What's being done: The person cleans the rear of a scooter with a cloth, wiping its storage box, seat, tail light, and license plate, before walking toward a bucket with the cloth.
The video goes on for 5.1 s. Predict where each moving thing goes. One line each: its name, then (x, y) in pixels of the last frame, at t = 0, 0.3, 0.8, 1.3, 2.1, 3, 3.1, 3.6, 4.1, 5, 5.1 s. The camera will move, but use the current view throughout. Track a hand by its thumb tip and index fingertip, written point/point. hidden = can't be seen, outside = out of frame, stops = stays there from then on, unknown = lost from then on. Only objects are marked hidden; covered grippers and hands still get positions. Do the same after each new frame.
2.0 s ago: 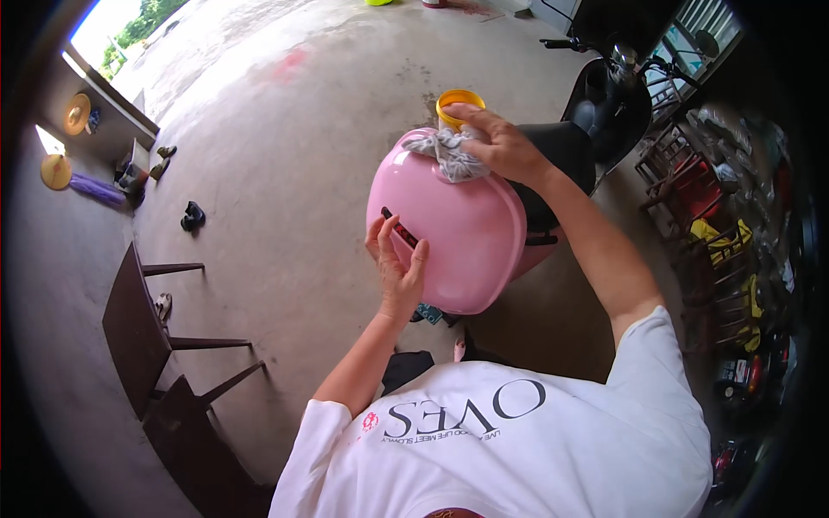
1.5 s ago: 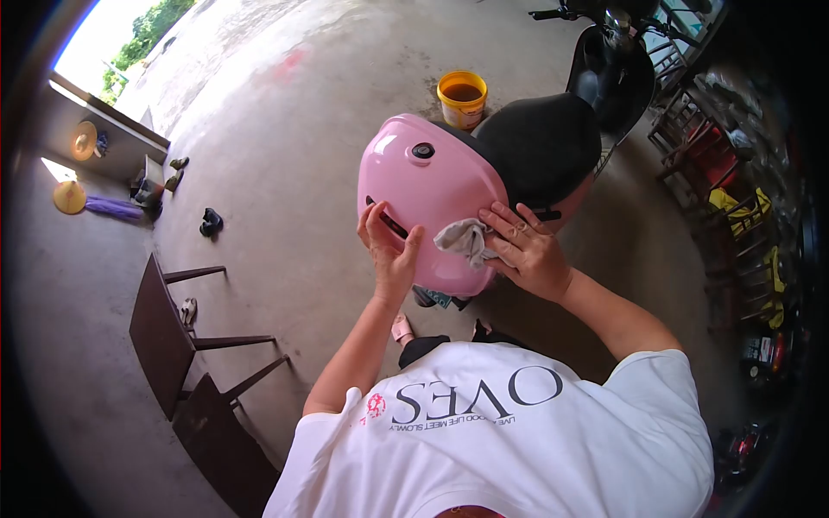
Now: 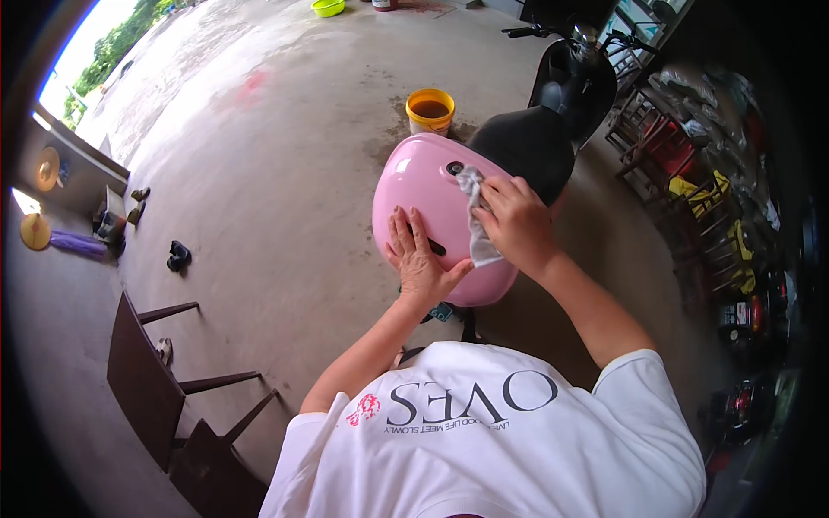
light grey cleaning cloth: (478, 214) (464, 228) (510, 197) (514, 277) (523, 198) (448, 160) (441, 156) (493, 159) (474, 151) (480, 155) (464, 154)
left hand: (475, 265)/(412, 210) (468, 270)/(411, 208) (462, 269)/(406, 207) (466, 250)/(410, 200) (502, 201)/(471, 166) (504, 207)/(474, 178) (505, 206)/(471, 179) (528, 185)/(467, 164) (511, 189)/(465, 168) stops
right hand: (480, 217)/(482, 195) (474, 252)/(478, 221) (514, 200)/(531, 170) (514, 283)/(525, 261) (521, 219)/(530, 196) (435, 143)/(422, 141) (426, 141)/(413, 144) (502, 169)/(490, 156) (485, 160)/(471, 148) (493, 164)/(484, 156) (463, 150)/(454, 148)

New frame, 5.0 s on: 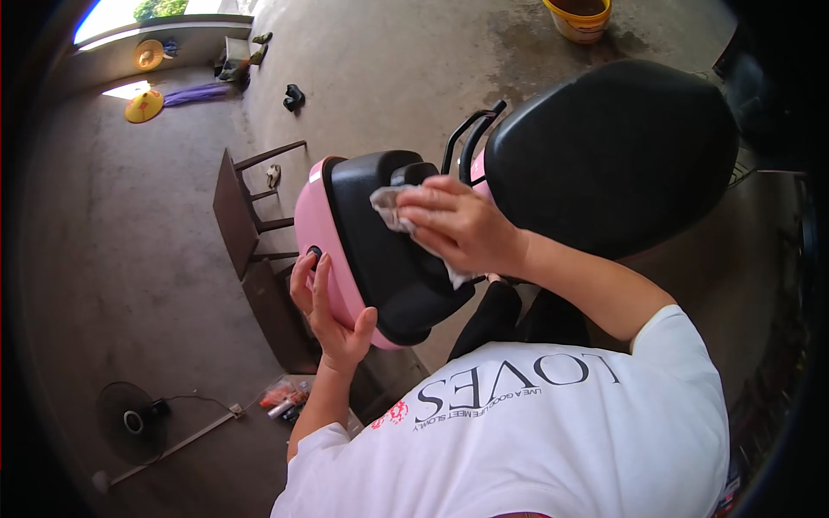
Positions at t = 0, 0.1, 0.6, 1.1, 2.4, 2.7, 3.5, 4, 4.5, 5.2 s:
light grey cleaning cloth: (402, 214) (407, 186) (452, 198) (446, 237) (503, 216) (514, 145) (507, 144) (541, 216) (542, 143) (658, 170)
right hand: (420, 232)/(411, 215) (402, 181)/(398, 169) (447, 180)/(441, 176) (449, 264)/(449, 220) (513, 226)/(495, 208) (470, 154)/(470, 142) (477, 179)/(469, 159) (511, 258)/(501, 251) (551, 158)/(533, 141) (653, 172)/(649, 144)

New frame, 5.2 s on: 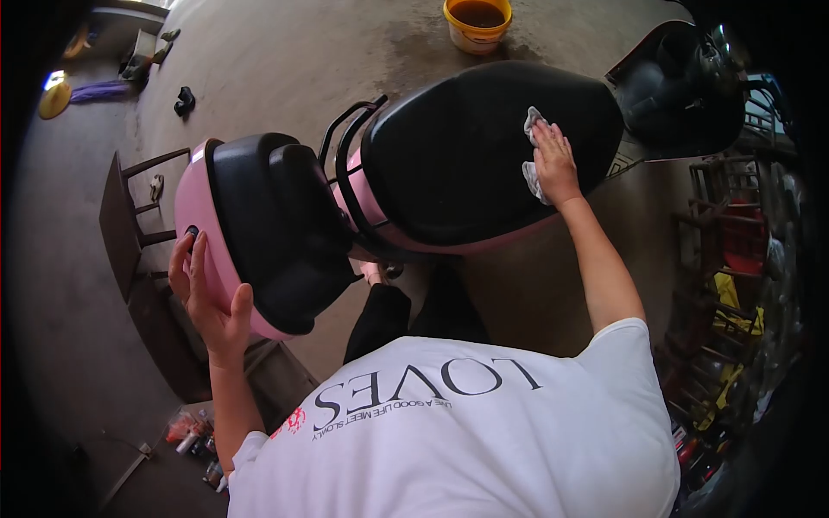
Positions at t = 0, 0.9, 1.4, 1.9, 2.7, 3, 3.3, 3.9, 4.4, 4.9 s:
light grey cleaning cloth: (535, 153) (413, 136) (359, 248) (423, 259) (347, 305) (304, 305) (327, 324) (359, 286) (325, 333) (266, 370)
left hand: (248, 283)/(204, 236) (251, 279)/(207, 234) (249, 274)/(206, 235) (248, 277)/(208, 236) (243, 277)/(209, 238) (241, 273)/(211, 237) (242, 276)/(213, 238) (240, 296)/(220, 251) (210, 332)/(192, 312) (252, 367)/(258, 354)
right hand: (530, 155)/(527, 130) (425, 145)/(410, 126) (376, 250)/(368, 230) (424, 258)/(438, 243) (352, 297)/(362, 277) (316, 330)/(300, 319) (339, 330)/(327, 315) (357, 296)/(370, 283) (341, 334)/(339, 316) (275, 367)/(267, 355)

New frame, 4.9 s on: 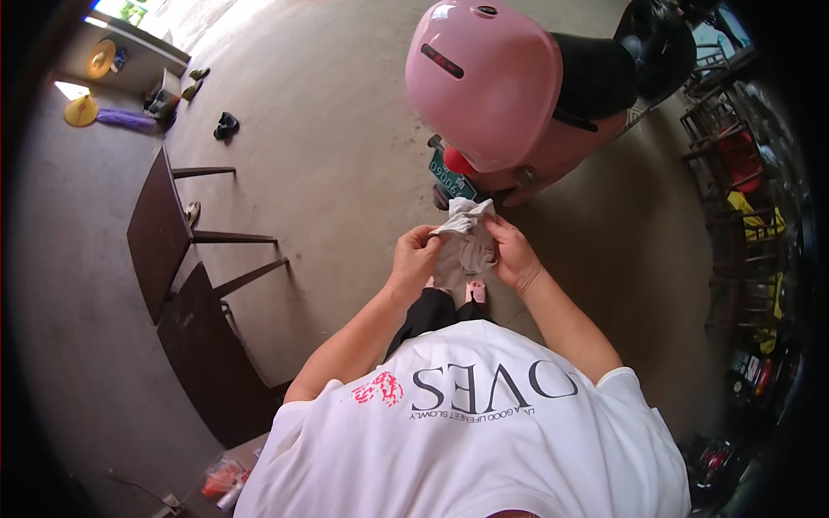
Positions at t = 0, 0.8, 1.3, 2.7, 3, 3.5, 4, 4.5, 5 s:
light grey cleaning cloth: (465, 236) (388, 335) (388, 316) (363, 307) (481, 233) (541, 53) (505, 21) (489, 23) (471, 49)
left hand: (446, 235)/(446, 224) (357, 340)/(359, 328) (315, 459)/(319, 474) (236, 393)/(230, 392) (163, 482)/(100, 397) unknown
right hand: (488, 214)/(470, 208) (412, 326)/(399, 321) (384, 300)/(378, 307) (362, 291)/(358, 289) (478, 225)/(469, 223) (520, 75)/(528, 46) (502, 50)/(495, 29) (489, 48)/(483, 32) (491, 71)/(474, 61)

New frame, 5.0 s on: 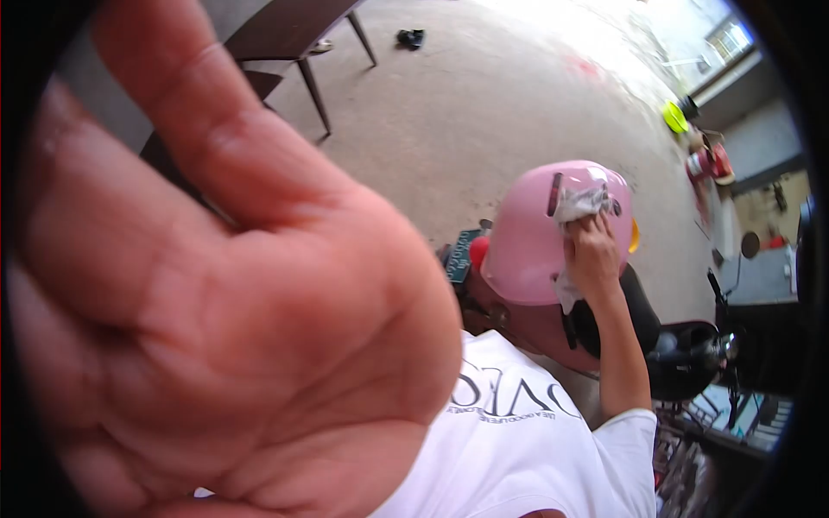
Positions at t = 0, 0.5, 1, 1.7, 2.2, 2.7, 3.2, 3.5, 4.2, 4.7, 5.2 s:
light grey cleaning cloth: (579, 214) (540, 219) (491, 231) (565, 352) (616, 302) (613, 300) (574, 257) (571, 249) (576, 246) (580, 264) (570, 291)
right hand: (570, 238)/(570, 221) (534, 257)/(530, 237) (491, 273)/(493, 250) (583, 361)/(586, 340) (605, 309)/(613, 296) (609, 297)/(616, 288) (584, 245)/(580, 239) (565, 253)/(565, 237) (585, 229)/(583, 221) (575, 277)/(575, 261) (575, 318)/(566, 309)

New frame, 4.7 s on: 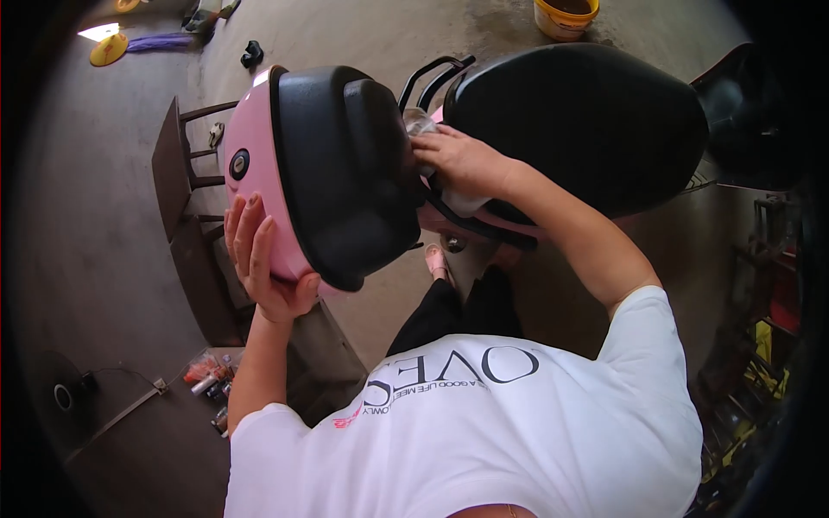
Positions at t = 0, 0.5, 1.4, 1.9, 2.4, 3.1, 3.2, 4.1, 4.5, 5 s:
light grey cleaning cloth: (430, 145) (449, 191) (464, 221) (442, 203) (507, 226) (499, 230) (494, 223) (471, 209) (488, 246) (451, 218)
left hand: (318, 270)/(268, 212) (318, 273)/(272, 212) (315, 270)/(277, 216) (315, 265)/(271, 212) (317, 268)/(272, 212) (324, 258)/(276, 224) (324, 254)/(275, 222) (320, 247)/(275, 217) (316, 252)/(278, 227) (249, 263)/(226, 245)
right hand: (439, 167)/(417, 151) (485, 220)/(464, 217) (472, 238)/(469, 215) (444, 221)/(442, 197) (504, 241)/(518, 225) (464, 232)/(487, 221) (460, 234)/(481, 218) (459, 246)/(461, 221) (486, 250)/(498, 227) (437, 230)/(430, 210)

